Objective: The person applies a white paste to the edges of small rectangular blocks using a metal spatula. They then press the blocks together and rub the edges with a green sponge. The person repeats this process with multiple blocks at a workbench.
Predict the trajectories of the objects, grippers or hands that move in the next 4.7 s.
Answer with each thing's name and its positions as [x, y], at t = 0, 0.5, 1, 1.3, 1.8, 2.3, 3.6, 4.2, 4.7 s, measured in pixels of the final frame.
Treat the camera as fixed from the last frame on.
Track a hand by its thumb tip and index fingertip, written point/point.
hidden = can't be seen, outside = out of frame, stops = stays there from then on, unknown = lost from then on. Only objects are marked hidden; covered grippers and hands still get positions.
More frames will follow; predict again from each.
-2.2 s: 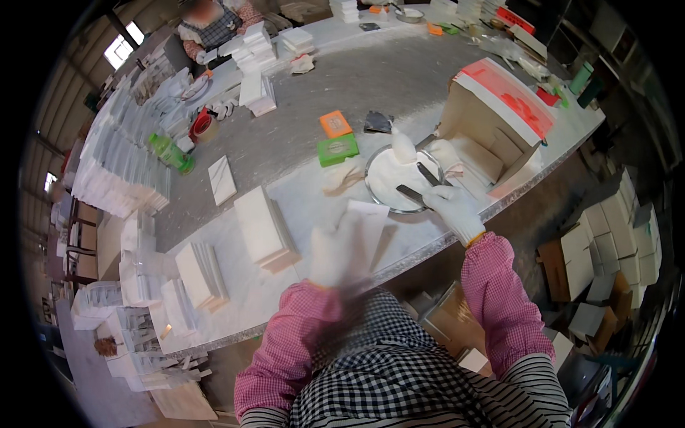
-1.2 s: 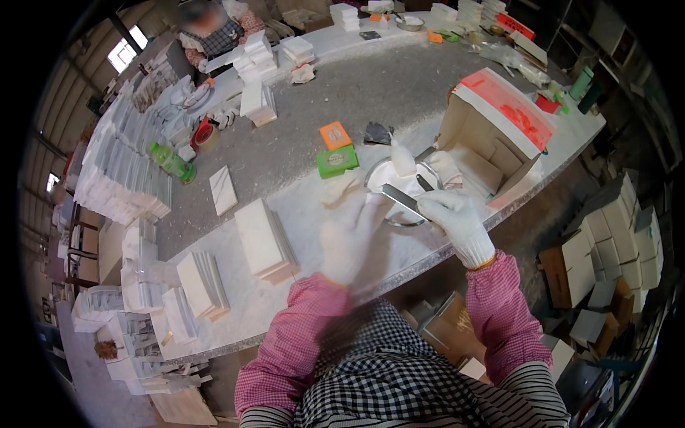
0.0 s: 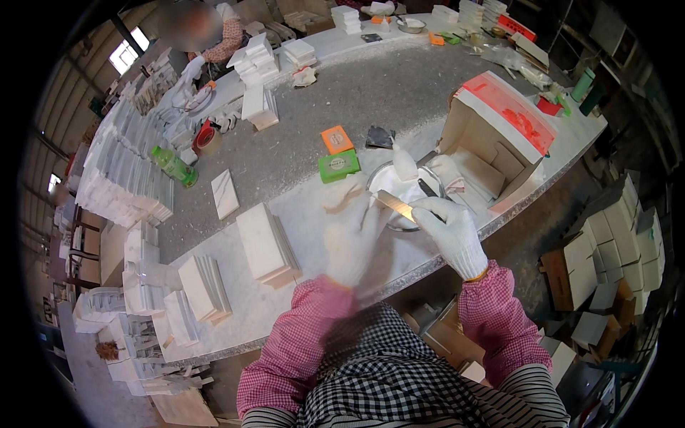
flat metal spatula blade: [401, 208] [401, 209] [418, 216] [419, 217] [404, 206] [411, 203] [426, 216] stops
small translucent glue bottle: [404, 164] [404, 164] [404, 164] [404, 164] [404, 164] [404, 164] [413, 169] [417, 207] [416, 207]
right hand: [419, 213]/[413, 210] [419, 215]/[414, 211] [427, 215]/[426, 214] [427, 215]/[425, 214] [420, 210]/[415, 210] [425, 207]/[420, 203] [415, 179]/[417, 174] [424, 203]/[423, 201] [422, 204]/[424, 202]

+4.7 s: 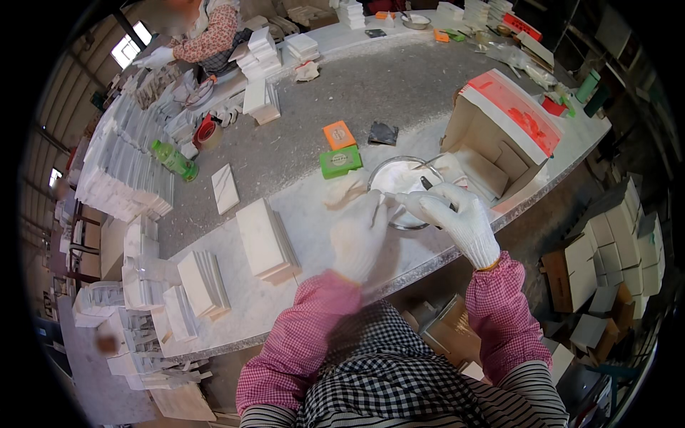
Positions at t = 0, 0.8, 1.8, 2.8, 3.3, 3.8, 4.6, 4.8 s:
flat metal spatula blade: [428, 215] [428, 215] [428, 215] [425, 216] [422, 221] [418, 215] [421, 205] [415, 205]
small translucent glue bottle: [418, 205] [418, 205] [420, 186] [405, 162] stops
right hand: [425, 202]/[426, 201] [424, 202]/[425, 203] [428, 190]/[424, 184] [431, 220]/[440, 212] [431, 219]/[434, 212] [423, 221]/[426, 213] [432, 209]/[428, 206] [430, 212]/[424, 208]

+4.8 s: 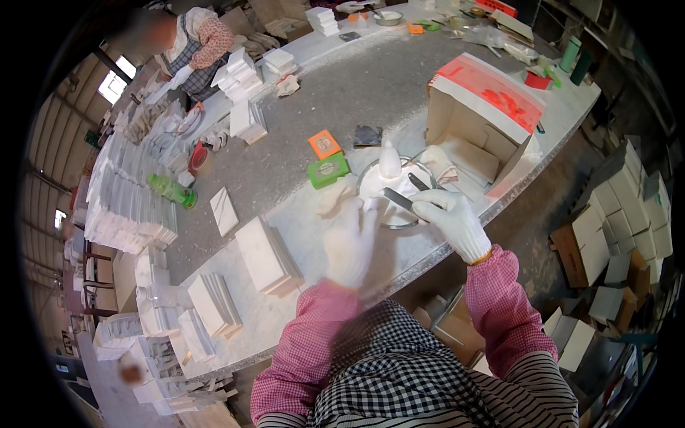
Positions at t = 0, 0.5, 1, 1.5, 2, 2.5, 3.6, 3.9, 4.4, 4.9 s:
white rectangular marble tile: [366, 228] [365, 230] [366, 229] [382, 238] [347, 286] [349, 283] stops
flat metal spatula blade: [405, 203] [394, 206] [407, 195] [424, 191] [404, 243] [414, 247] [387, 269] stops
left hand: [374, 210]/[361, 206] [375, 213]/[361, 206] [373, 208]/[363, 203] [379, 199]/[381, 199] [364, 272]/[360, 265] [372, 275]/[372, 256] [374, 281]/[369, 260] stops
right hand: [418, 208]/[413, 205] [411, 212]/[408, 204] [420, 202]/[419, 190] [440, 201]/[445, 182] [420, 251]/[418, 242] [422, 257]/[422, 251] [401, 270]/[399, 267] stops

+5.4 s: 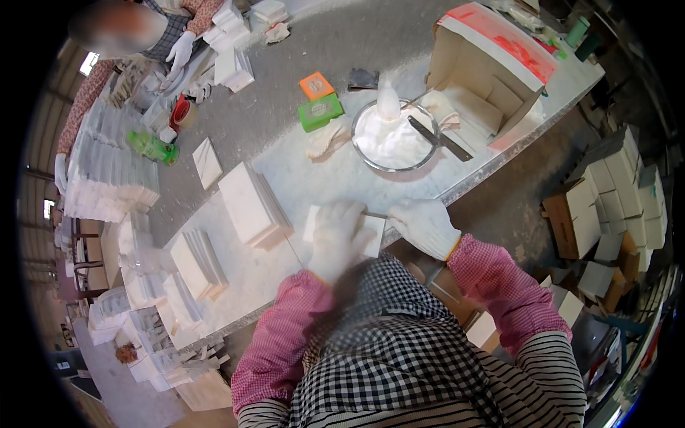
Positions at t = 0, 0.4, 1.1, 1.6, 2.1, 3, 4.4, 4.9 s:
flat metal spatula blade: [383, 216] [382, 213] [377, 210] [373, 203] [378, 210] [395, 214] [385, 218] [383, 215]
left hand: [370, 235]/[361, 206] [377, 251]/[357, 216] [378, 248]/[361, 215] [382, 248]/[360, 211] [382, 247]/[359, 211] [368, 264]/[365, 209] stops
right hand: [399, 217]/[398, 215] [392, 225]/[393, 220] [385, 225]/[392, 228] [375, 215]/[379, 213] [387, 223]/[390, 225] [410, 215]/[413, 216] [396, 215]/[400, 212] [395, 209]/[399, 206]

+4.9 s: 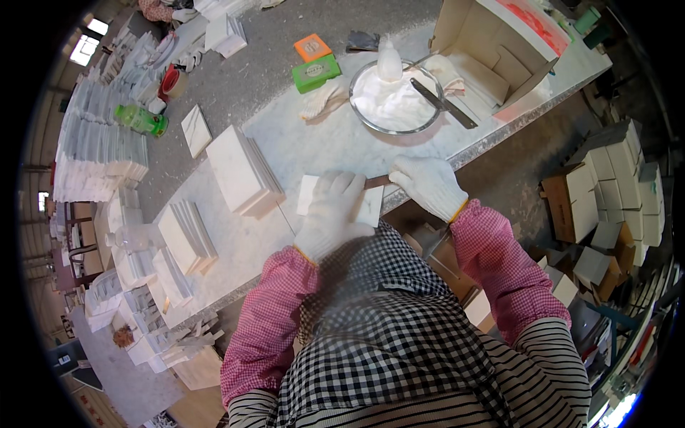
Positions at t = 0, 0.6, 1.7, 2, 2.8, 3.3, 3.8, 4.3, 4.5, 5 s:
left hand: [367, 231]/[363, 176] [367, 229]/[362, 178] [367, 228]/[364, 173] [367, 228]/[364, 174] [368, 228]/[365, 176] [379, 222]/[361, 177] stops
right hand: [394, 175]/[398, 172] [393, 175]/[398, 173] [396, 183]/[399, 177] [394, 186]/[396, 180] [393, 187]/[395, 181] [388, 190]/[392, 192] [386, 193]/[389, 194] [381, 188]/[385, 188] [383, 185]/[387, 187] [384, 195]/[389, 198]

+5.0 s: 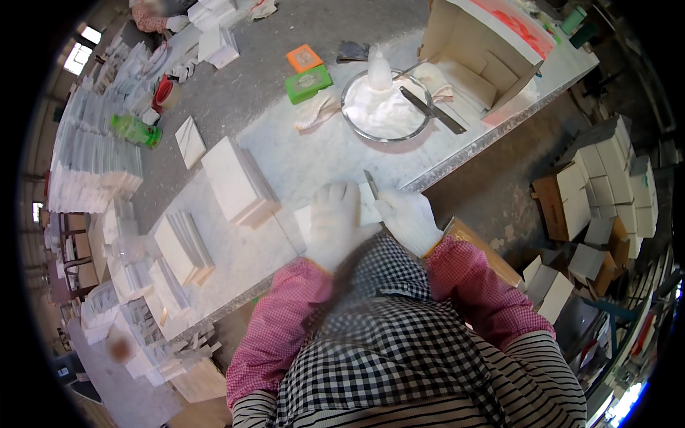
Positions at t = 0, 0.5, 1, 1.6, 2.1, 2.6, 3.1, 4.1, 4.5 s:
white rectangular marble tile: [338, 213] [337, 210] [344, 224] [330, 218] [330, 240] [330, 244] [324, 233] [318, 214] [294, 233]
flat metal spatula blade: [374, 189] [376, 171] [343, 175] [353, 223] [344, 168] [330, 169] [326, 212] [345, 173] [355, 158]
left hand: [373, 223]/[357, 194] [368, 222]/[351, 184] [364, 243]/[346, 191] [345, 228]/[320, 178] [300, 197]/[327, 198] [309, 198]/[339, 196] [297, 193]/[323, 196] [281, 187]/[298, 184] [260, 206]/[274, 200]
right hand: [378, 201]/[383, 204] [386, 182]/[387, 180] [367, 188]/[362, 191] [371, 223]/[365, 231] [367, 177]/[357, 183] [355, 182]/[348, 190] [349, 221]/[346, 226] [338, 217]/[342, 186] [362, 177]/[358, 170]

